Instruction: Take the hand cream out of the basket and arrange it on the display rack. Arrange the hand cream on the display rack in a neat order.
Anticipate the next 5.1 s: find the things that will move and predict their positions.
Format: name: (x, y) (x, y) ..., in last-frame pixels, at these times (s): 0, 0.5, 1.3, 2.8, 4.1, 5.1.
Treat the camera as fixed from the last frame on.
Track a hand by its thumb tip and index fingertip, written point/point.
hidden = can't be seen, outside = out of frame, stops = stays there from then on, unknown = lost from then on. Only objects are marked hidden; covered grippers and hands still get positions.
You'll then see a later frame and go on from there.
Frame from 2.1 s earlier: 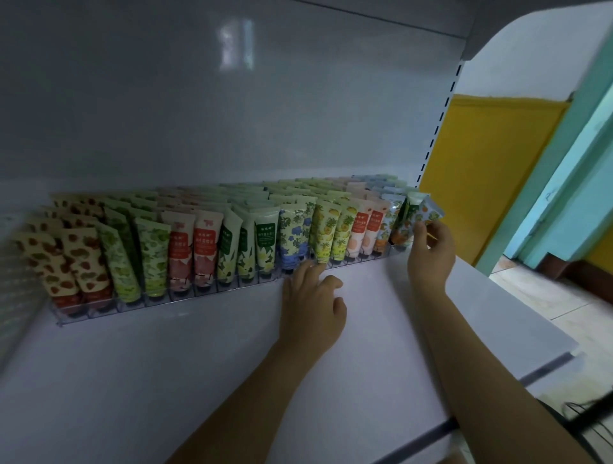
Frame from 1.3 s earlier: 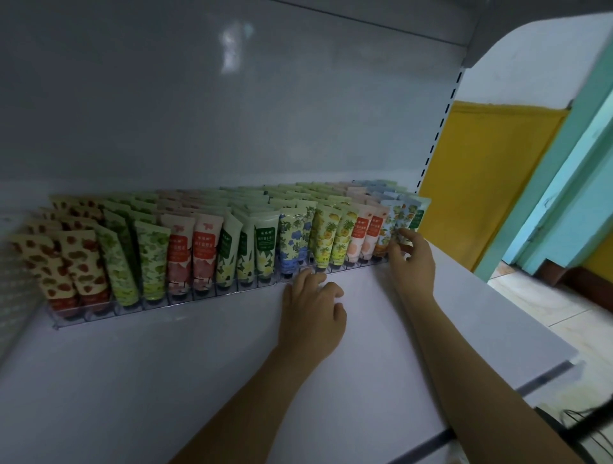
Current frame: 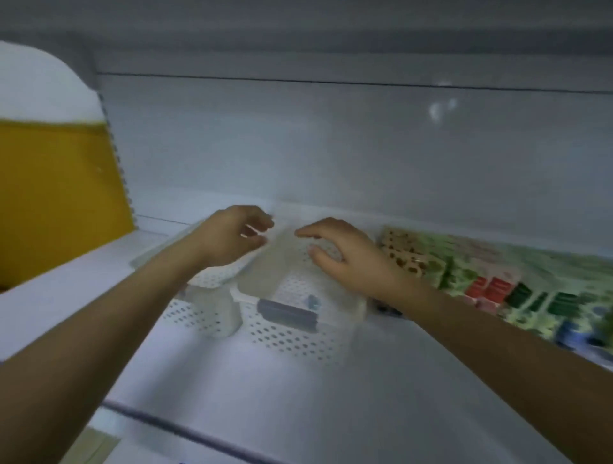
blueberry-print hand cream tube: hidden hidden (229, 225) outside (607, 321) (607, 321)
left hand: (266, 236)/(272, 227) (202, 305)/(216, 302) (235, 233)/(227, 227) (597, 375)/(583, 371) (430, 208)/(435, 208) (383, 228)/(394, 228)
right hand: (306, 245)/(292, 230) (249, 245)/(242, 250) (266, 213)/(264, 206) outside (512, 243)/(512, 224) (417, 226)/(405, 227)

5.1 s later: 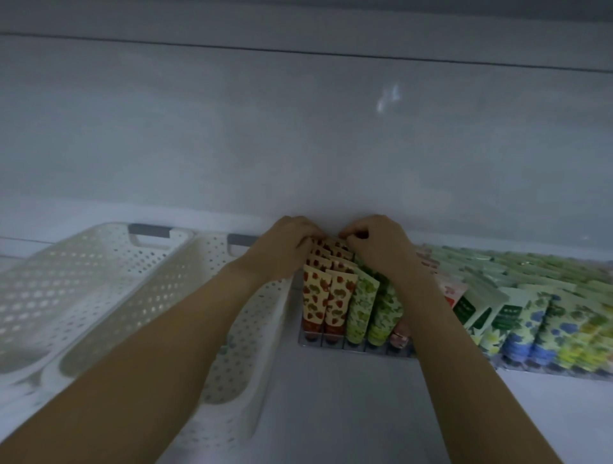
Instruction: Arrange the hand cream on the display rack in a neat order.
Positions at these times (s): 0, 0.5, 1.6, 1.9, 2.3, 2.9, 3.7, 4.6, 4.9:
left hand: (308, 237)/(325, 235) (306, 234)/(320, 234) (317, 253)/(320, 254) (316, 253)/(320, 258) (319, 255)/(317, 260) (323, 265)/(315, 271) (319, 271)/(325, 274) (321, 226)/(328, 237) (323, 226)/(328, 238)
right hand: (349, 233)/(337, 234) (357, 227)/(342, 225) (343, 251)/(328, 250) (343, 250)/(327, 250) (335, 263)/(326, 262) (334, 269)/(326, 264) (336, 275)/(328, 264) (381, 233)/(371, 232) (380, 231)/(369, 227)

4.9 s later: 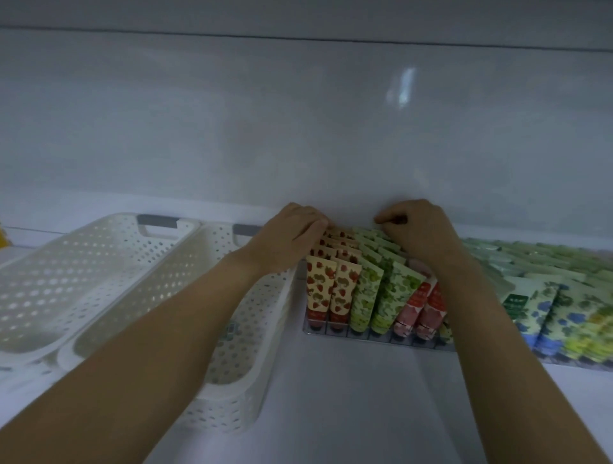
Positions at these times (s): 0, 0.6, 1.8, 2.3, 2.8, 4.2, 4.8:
left hand: (327, 216)/(333, 228) (340, 223)/(330, 248) (346, 220)/(320, 247) (346, 223)/(329, 247) (345, 225)/(330, 244) (349, 239)/(349, 242) (347, 238)/(347, 243)
right hand: (385, 220)/(374, 217) (374, 232)/(357, 234) (375, 230)/(366, 228) (373, 245)/(355, 241) (388, 246)/(374, 242) (399, 273)/(394, 264) (384, 268)/(376, 263)

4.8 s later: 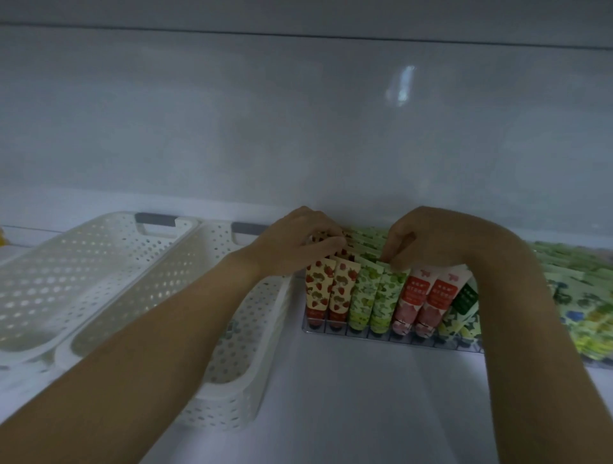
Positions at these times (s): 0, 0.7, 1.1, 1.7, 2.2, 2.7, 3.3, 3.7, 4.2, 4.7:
left hand: (346, 236)/(346, 241) (346, 231)/(342, 241) (346, 233)/(343, 243) (347, 231)/(336, 244) (346, 227)/(342, 245) (346, 225)/(330, 254) (352, 228)/(333, 247) (346, 232)/(350, 237) stops
right hand: (383, 267)/(375, 261) (369, 253)/(366, 249) (361, 262)/(355, 257) (410, 207)/(406, 205) (417, 226)/(401, 225) (440, 227)/(429, 227) (422, 234)/(415, 234) (430, 229)/(422, 230) (409, 248)/(407, 248) (422, 270)/(415, 258)

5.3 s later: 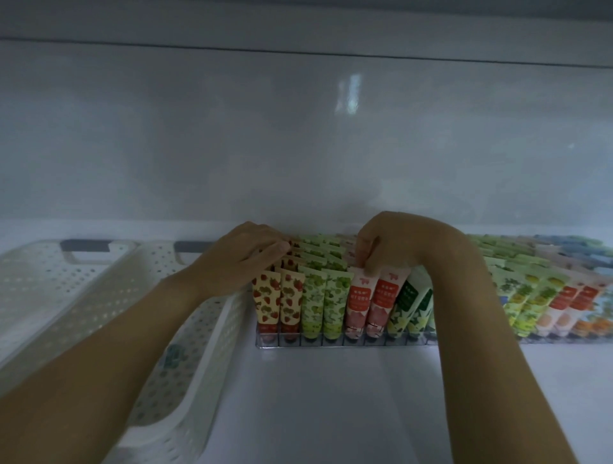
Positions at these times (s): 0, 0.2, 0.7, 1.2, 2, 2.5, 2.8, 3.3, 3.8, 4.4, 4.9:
left hand: (287, 240)/(301, 247) (287, 242)/(300, 247) (288, 243)/(301, 247) (287, 243)/(300, 247) (299, 237)/(306, 244) unknown
right hand: (366, 268)/(354, 264) (360, 268)/(344, 264) (395, 269)/(395, 266) (382, 272)/(382, 268) (406, 232)/(404, 234) (417, 256)/(425, 256) unknown

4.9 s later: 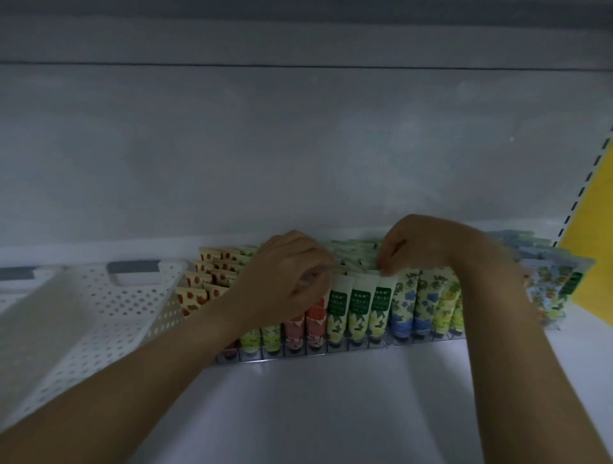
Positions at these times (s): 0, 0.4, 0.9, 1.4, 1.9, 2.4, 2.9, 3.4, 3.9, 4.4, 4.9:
left hand: (327, 270)/(333, 266) (327, 251)/(328, 264) (331, 256)/(325, 271) (334, 257)/(328, 272) (318, 228)/(327, 241) (321, 236)/(321, 253) (320, 232)/(325, 247) (327, 228)/(333, 239) (356, 255)/(355, 254) (355, 253)/(349, 257) (331, 249)/(322, 257)
right hand: (379, 269)/(382, 266) (349, 261)/(350, 258) (351, 262)/(344, 261) (371, 255)/(366, 254) (384, 232)/(372, 232) (377, 248)/(364, 249) (381, 232)/(360, 236) (370, 231)/(357, 229) (372, 256)/(364, 256) (369, 255)/(360, 256) (356, 251)/(346, 252)

